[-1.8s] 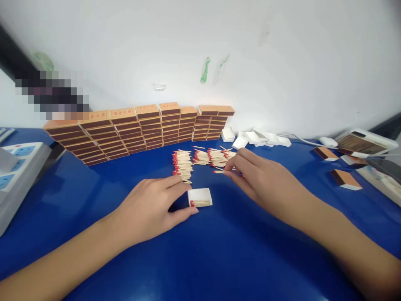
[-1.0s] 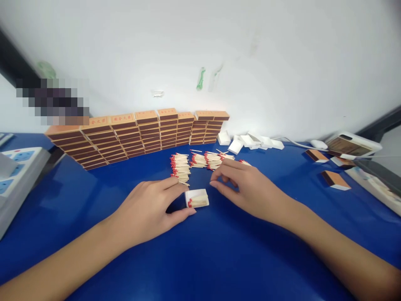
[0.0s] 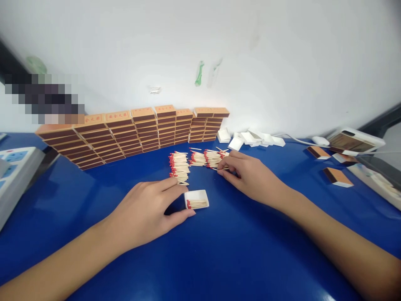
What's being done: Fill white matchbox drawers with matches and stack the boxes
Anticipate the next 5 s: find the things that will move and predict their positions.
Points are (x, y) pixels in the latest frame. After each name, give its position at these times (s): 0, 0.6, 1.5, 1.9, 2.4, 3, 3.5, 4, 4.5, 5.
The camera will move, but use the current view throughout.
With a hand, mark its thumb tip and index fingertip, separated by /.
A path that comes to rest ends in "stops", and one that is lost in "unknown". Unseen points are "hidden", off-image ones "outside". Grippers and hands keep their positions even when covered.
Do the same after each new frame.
small bunch of red-tipped matches: hidden (213, 170) (213, 171) (214, 172) (213, 173) (211, 179) (213, 179) (207, 186) (199, 198) hidden
right hand: (223, 170)/(221, 173) (218, 171)/(216, 169) (218, 173)/(219, 176) (219, 173)/(218, 175) (217, 174)/(219, 177) (215, 179)/(218, 183) (216, 179)/(219, 180) (210, 184)/(214, 187) (199, 196)/(205, 196) (226, 171)/(227, 175)

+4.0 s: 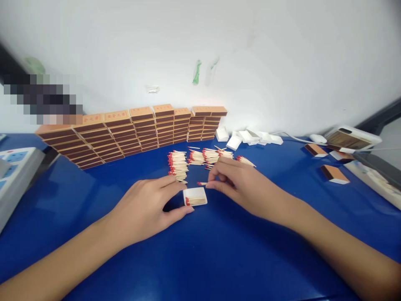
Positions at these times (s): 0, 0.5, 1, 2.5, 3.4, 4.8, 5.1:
small bunch of red-tipped matches: (204, 184) (197, 196) hidden hidden hidden hidden hidden
red-tipped matches: hidden hidden (214, 168) (197, 195) hidden hidden hidden
right hand: (207, 182)/(212, 185) (197, 194)/(203, 194) (223, 170)/(225, 173) (203, 190)/(202, 191) (219, 172)/(220, 176) (230, 170)/(233, 173) (231, 170)/(234, 176)

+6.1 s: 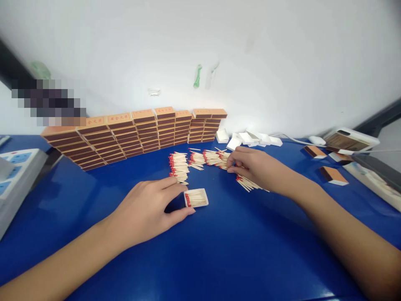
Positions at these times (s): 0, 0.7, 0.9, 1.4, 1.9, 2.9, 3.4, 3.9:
red-tipped matches: (226, 169) (205, 184) (198, 197) hidden hidden hidden hidden hidden
red-tipped matches: hidden hidden hidden (195, 167) (198, 169) (193, 196) hidden hidden
right hand: (230, 167)/(231, 171) (212, 183)/(215, 186) (204, 197)/(206, 200) (202, 170)/(194, 168) (209, 170)/(208, 175) (196, 197)/(199, 199) (201, 178)/(201, 180) (199, 168)/(199, 171)

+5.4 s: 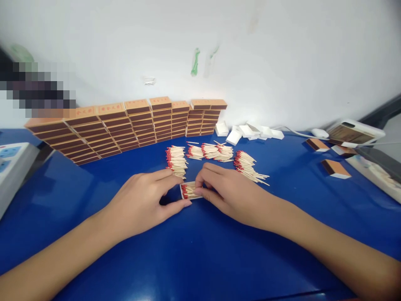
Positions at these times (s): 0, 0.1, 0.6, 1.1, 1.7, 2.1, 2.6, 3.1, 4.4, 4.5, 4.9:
small bunch of red-tipped matches: hidden hidden hidden hidden hidden hidden hidden (223, 168) (214, 173) (213, 173) (210, 177)
right hand: (198, 188)/(199, 191) (200, 185)/(201, 187) (198, 187)/(198, 189) (224, 159)/(222, 162) (229, 162)/(233, 165) (228, 163)/(228, 166) (231, 164)/(233, 167) (233, 169)/(233, 169) (221, 169)/(223, 175) (218, 172)/(221, 178) (213, 174)/(217, 180)

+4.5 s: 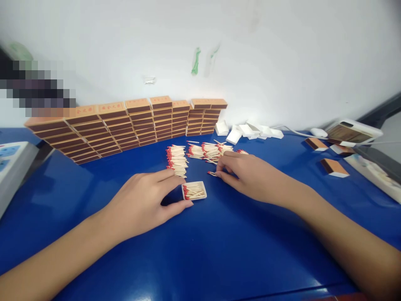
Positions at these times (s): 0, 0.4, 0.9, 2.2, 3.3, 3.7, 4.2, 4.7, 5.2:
small bunch of red-tipped matches: (213, 173) (211, 177) (193, 191) hidden hidden hidden hidden hidden hidden
red-tipped matches: hidden hidden hidden (220, 165) (194, 191) hidden hidden hidden hidden
right hand: (218, 173)/(221, 178) (214, 175)/(217, 180) (201, 191)/(201, 192) (228, 163)/(232, 167) (200, 188)/(201, 189) (219, 164)/(223, 167) (220, 163)/(223, 167) (216, 166)/(216, 168) (219, 162)/(223, 166)

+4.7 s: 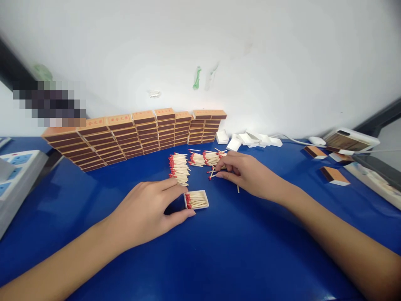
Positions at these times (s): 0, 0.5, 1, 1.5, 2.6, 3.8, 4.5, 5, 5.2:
red-tipped matches: (214, 171) (213, 171) (196, 197) hidden hidden hidden hidden hidden hidden
red-tipped match: (213, 176) (208, 180) (208, 180) (208, 180) (203, 186) (194, 199) hidden hidden hidden
red-tipped match: hidden hidden hidden hidden hidden hidden (213, 186) (220, 175) (221, 172)
right hand: (217, 173)/(218, 175) (220, 169)/(224, 173) (205, 196)/(204, 199) (224, 170)/(223, 171) (211, 185)/(211, 188) (197, 202)/(195, 204) (219, 181)/(211, 187) (223, 175)/(227, 173) (225, 169)/(228, 174)

